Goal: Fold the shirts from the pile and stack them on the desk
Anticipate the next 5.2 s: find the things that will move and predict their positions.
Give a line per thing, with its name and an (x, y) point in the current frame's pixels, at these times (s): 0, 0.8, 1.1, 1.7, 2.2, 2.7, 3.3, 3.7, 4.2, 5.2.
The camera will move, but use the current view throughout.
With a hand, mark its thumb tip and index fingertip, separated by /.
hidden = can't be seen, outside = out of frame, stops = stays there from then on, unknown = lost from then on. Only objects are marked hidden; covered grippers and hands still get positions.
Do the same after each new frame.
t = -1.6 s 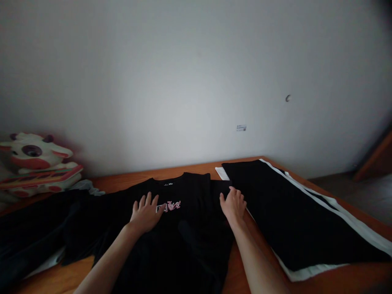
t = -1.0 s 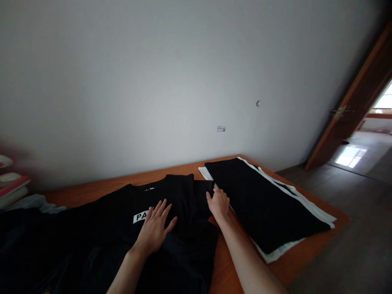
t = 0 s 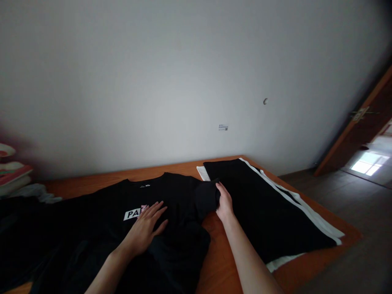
black T-shirt with pink and white logo: (141, 241) (139, 240) (140, 242) (138, 244) (140, 243) (141, 244) (140, 245) (139, 245) (140, 244) (136, 254)
left hand: (167, 222)/(168, 208) (176, 232)/(184, 217) (186, 249)/(198, 228) (157, 200)/(169, 199) (168, 209)/(164, 194) (169, 209)/(167, 199) (159, 207)/(159, 196) (158, 205)/(160, 195) (180, 235)/(188, 227) (66, 293)/(60, 272)
right hand: (216, 183)/(215, 181) (212, 187)/(209, 183) (214, 181)/(211, 181) (178, 206)/(174, 205) (187, 227)/(181, 200) (200, 214)/(185, 202) (180, 213)/(185, 222) (180, 211)/(185, 221) (193, 204)/(187, 202) (206, 216)/(194, 211)

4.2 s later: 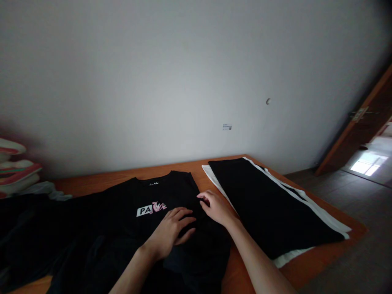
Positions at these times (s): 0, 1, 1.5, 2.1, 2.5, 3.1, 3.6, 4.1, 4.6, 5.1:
black T-shirt with pink and white logo: (153, 238) (150, 248) (152, 258) (153, 259) (154, 245) (155, 240) stops
left hand: (192, 230)/(199, 222) (84, 285)/(76, 266) unknown
right hand: (202, 201)/(196, 198) (216, 212)/(204, 207) (253, 243)/(233, 247) (207, 219)/(200, 207) (181, 214)/(186, 197) (219, 189)/(216, 185) (214, 190)/(210, 189) (192, 196)/(184, 188) (182, 191)/(184, 182) (182, 191)/(187, 182)

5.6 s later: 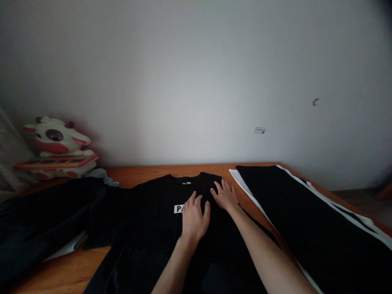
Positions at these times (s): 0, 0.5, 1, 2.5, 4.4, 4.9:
left hand: (205, 205)/(200, 197) (187, 205)/(178, 197) (173, 194)/(173, 190) (157, 196)/(160, 192) (154, 187)/(155, 190) (154, 180)/(156, 185)
right hand: (212, 190)/(215, 182) (213, 189)/(213, 186) (189, 196)/(188, 197) (190, 198)/(189, 201) (187, 203)/(185, 204) (187, 204)/(184, 205)

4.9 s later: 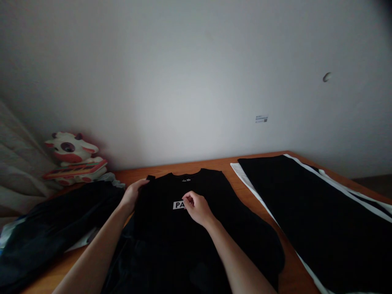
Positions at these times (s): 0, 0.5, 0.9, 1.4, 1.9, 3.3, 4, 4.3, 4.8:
left hand: (151, 179)/(155, 183) (169, 196)/(164, 198) (172, 196)/(172, 200) (166, 192)/(158, 185) (168, 195)/(165, 188) (183, 210)/(183, 196) stops
right hand: (184, 199)/(182, 201) (184, 199)/(182, 201) (185, 199)/(182, 200) (185, 201)/(182, 200) (184, 202)/(181, 202) (200, 196)/(194, 195) (198, 194)/(195, 196) (196, 190)/(193, 191) (197, 196)/(194, 194)

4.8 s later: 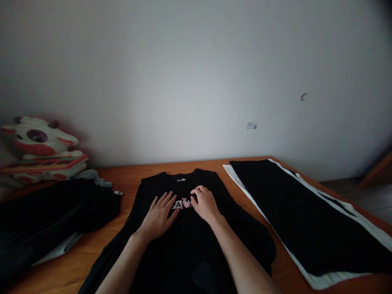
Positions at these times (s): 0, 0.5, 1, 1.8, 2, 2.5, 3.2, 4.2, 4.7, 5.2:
right hand: (193, 197)/(190, 194) (197, 193)/(190, 189) (186, 199)/(187, 190) (200, 195)/(200, 191) (199, 196)/(199, 192) (199, 196)/(198, 193) (198, 196)/(197, 194) (192, 200)/(196, 192) (184, 215)/(197, 198) (182, 206)/(195, 192)

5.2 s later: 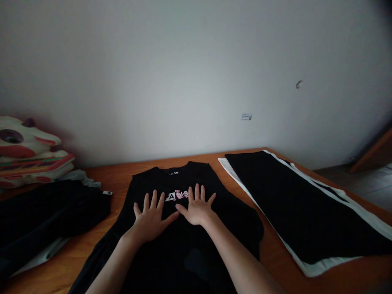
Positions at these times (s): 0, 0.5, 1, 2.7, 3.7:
black T-shirt with pink and white logo: (175, 225) (174, 215) (172, 215) (176, 221) (177, 223)
left hand: (176, 212)/(163, 194) (171, 198)/(164, 185) (162, 208)/(162, 197) (150, 235)/(152, 221) (133, 218)/(131, 212)
right hand: (176, 203)/(190, 187) (178, 190)/(189, 179) (179, 191)/(189, 179) (238, 187)/(230, 201) (225, 185)/(225, 196)

